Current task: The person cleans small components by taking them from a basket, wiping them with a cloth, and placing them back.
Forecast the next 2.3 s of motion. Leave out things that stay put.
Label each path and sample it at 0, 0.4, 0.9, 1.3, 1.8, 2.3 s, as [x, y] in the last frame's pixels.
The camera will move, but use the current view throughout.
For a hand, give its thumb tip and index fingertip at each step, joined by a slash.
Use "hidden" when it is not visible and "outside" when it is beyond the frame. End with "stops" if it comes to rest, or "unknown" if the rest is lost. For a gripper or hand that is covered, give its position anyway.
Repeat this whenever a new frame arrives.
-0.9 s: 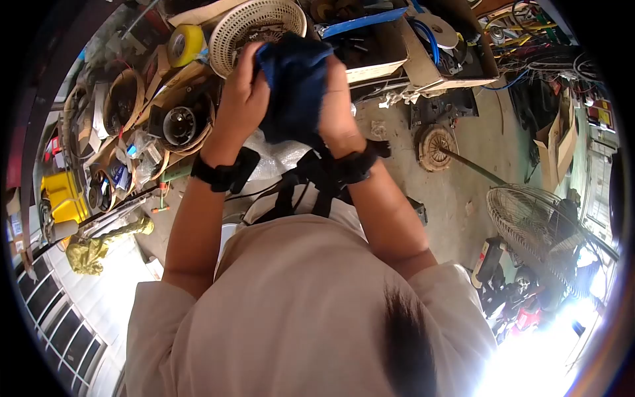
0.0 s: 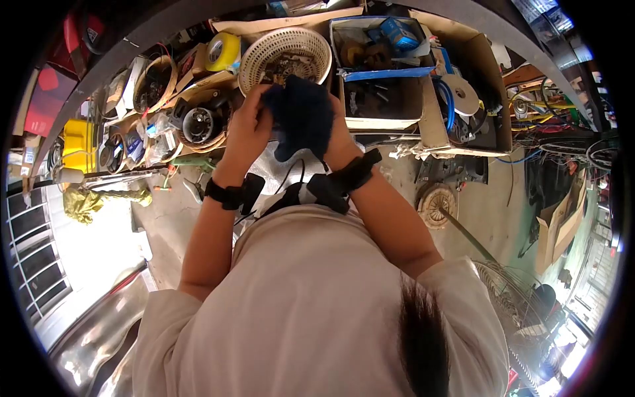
dark blue cloth: [300, 116] [329, 110] [460, 104] [427, 147] [437, 120] [402, 118]
left hand: [267, 110]/[270, 88] [304, 92]/[301, 77] [338, 64]/[333, 55] [312, 67]/[304, 52] [269, 73]/[263, 59] [294, 57]/[288, 52]
right hand: [297, 99]/[288, 85] [337, 87]/[320, 79] [461, 94]/[461, 85] [433, 127]/[438, 130] [429, 106]/[439, 101] [391, 115]/[404, 100]

